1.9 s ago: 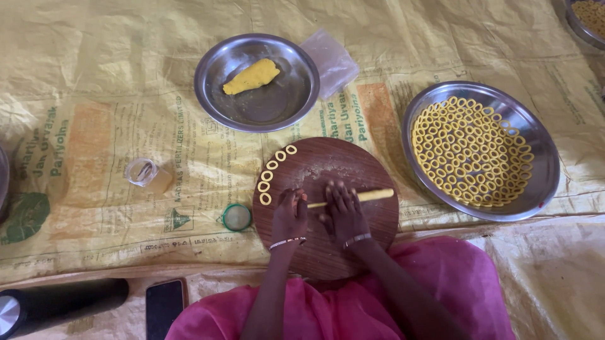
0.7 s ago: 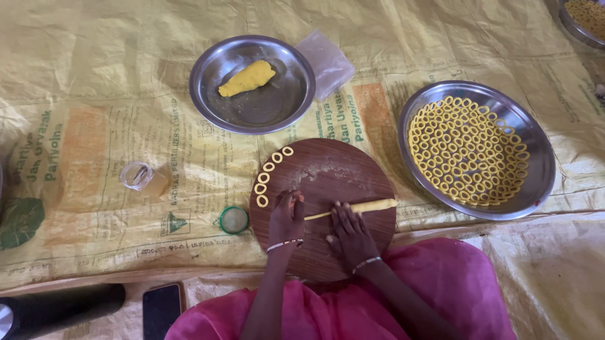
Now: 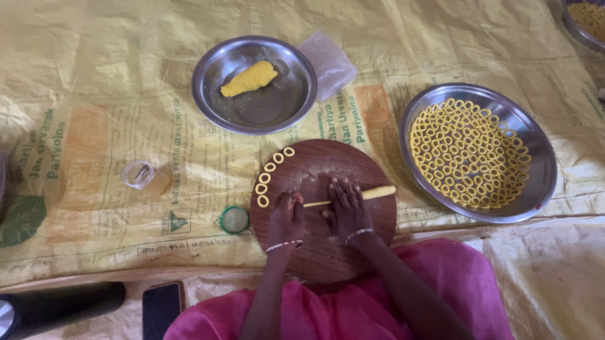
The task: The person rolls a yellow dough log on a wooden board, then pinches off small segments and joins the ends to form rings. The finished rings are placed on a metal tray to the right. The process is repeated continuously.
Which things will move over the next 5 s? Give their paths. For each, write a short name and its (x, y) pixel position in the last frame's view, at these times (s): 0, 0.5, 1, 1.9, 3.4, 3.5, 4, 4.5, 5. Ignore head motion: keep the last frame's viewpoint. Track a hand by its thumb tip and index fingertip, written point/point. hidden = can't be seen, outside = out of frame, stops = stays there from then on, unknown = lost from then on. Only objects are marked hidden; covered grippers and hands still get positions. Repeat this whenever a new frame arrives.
left hand: (301, 198)/(298, 193) (301, 199)/(298, 194) (301, 198)/(299, 194) (300, 199)/(297, 195) (315, 205)/(315, 207) (319, 206)/(317, 207) (326, 209)/(325, 205) (328, 208)/(327, 207) (326, 210)/(322, 198)
right hand: (327, 213)/(335, 186) (329, 220)/(336, 193) (333, 233)/(337, 204) (332, 210)/(339, 182) (330, 228)/(328, 217) (337, 228)/(332, 217) (339, 213)/(337, 206) (338, 213)/(335, 203) (336, 215)/(329, 200)

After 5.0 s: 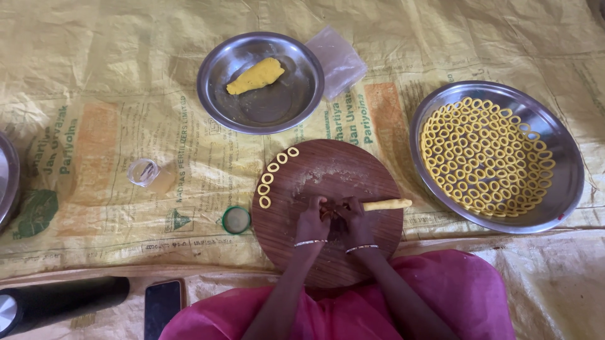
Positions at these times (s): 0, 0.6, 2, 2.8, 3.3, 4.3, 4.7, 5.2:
left hand: (328, 214)/(325, 201) (316, 201)/(316, 198) (322, 203)/(326, 201) (323, 206)/(320, 198) (325, 208)/(323, 193) (325, 204)/(321, 189) stops
right hand: (337, 219)/(330, 204) (336, 221)/(332, 209) (340, 207)/(336, 202) stops

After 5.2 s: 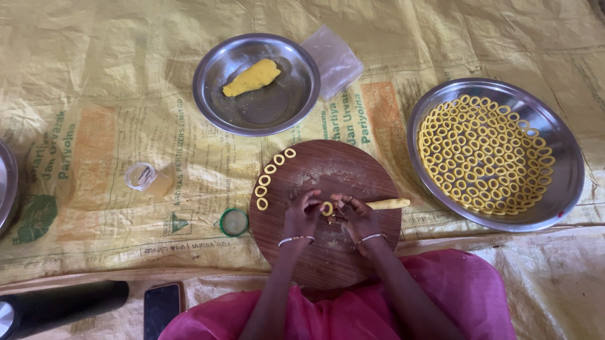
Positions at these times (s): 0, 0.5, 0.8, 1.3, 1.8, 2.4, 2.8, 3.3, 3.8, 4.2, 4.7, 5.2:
yellow dough log: (370, 206) (370, 206) (370, 206) (368, 206) (367, 207) (369, 206) (370, 205) (357, 204) (345, 210) stops
small yellow dough ring: (327, 209) (330, 208) (330, 208) (311, 209) (269, 222) (262, 220) stops
left hand: (324, 207)/(319, 190) (323, 205)/(322, 190) (324, 208)/(323, 195) (308, 208)/(308, 196) (263, 223)/(266, 218) (314, 214)/(309, 213) (333, 220)/(331, 213) (327, 220)/(319, 208) (301, 214)/(300, 205) (293, 219)/(289, 206) stops
right hand: (341, 203)/(334, 198) (337, 205)/(333, 201) (342, 204)/(335, 201) (353, 201)/(351, 190) (354, 206)/(349, 196) (367, 212)/(367, 191) (375, 212)/(367, 197) (364, 209)/(353, 196) (345, 213)/(334, 195) (312, 238)/(312, 209) (306, 245)/(312, 214) (307, 247)/(316, 216)

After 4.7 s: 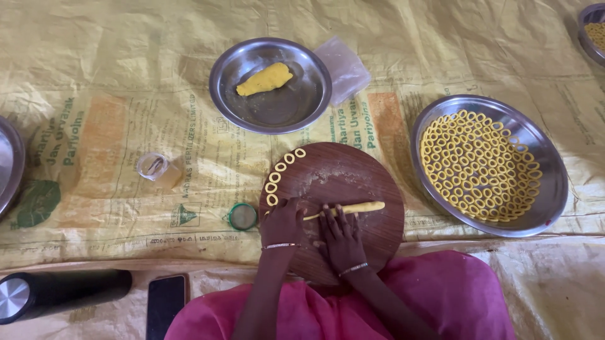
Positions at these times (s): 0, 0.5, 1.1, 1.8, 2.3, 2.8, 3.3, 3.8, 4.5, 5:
right hand: (316, 240)/(323, 211) (317, 242)/(327, 212) (335, 234)/(338, 208) (324, 237)/(332, 209) (324, 232)/(333, 204) (325, 225)/(335, 197) (326, 225)/(336, 198) (328, 235)/(337, 207) (335, 239)/(343, 212) (328, 231)/(341, 202)

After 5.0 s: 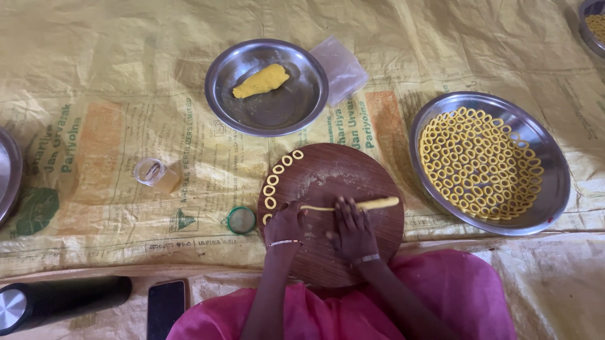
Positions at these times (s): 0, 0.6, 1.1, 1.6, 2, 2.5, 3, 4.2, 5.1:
yellow dough log: (355, 207) (359, 209) (360, 200) (361, 198) (363, 197) (362, 196) (368, 196) stops
left hand: (305, 211)/(299, 206) (302, 210)/(295, 208) (303, 213)/(302, 195) (311, 204)/(308, 200) (322, 205)/(322, 208) (322, 204)/(323, 205) (334, 203)/(334, 201) (333, 210)/(329, 199) (329, 201)/(326, 198)
right hand: (327, 231)/(339, 202) (329, 239)/(344, 208) (360, 205)/(356, 185) (337, 222)/(336, 209) (331, 219)/(336, 205) (334, 227)/(333, 216) (346, 209)/(343, 201) (345, 212)/(340, 200) (341, 204)/(338, 197)

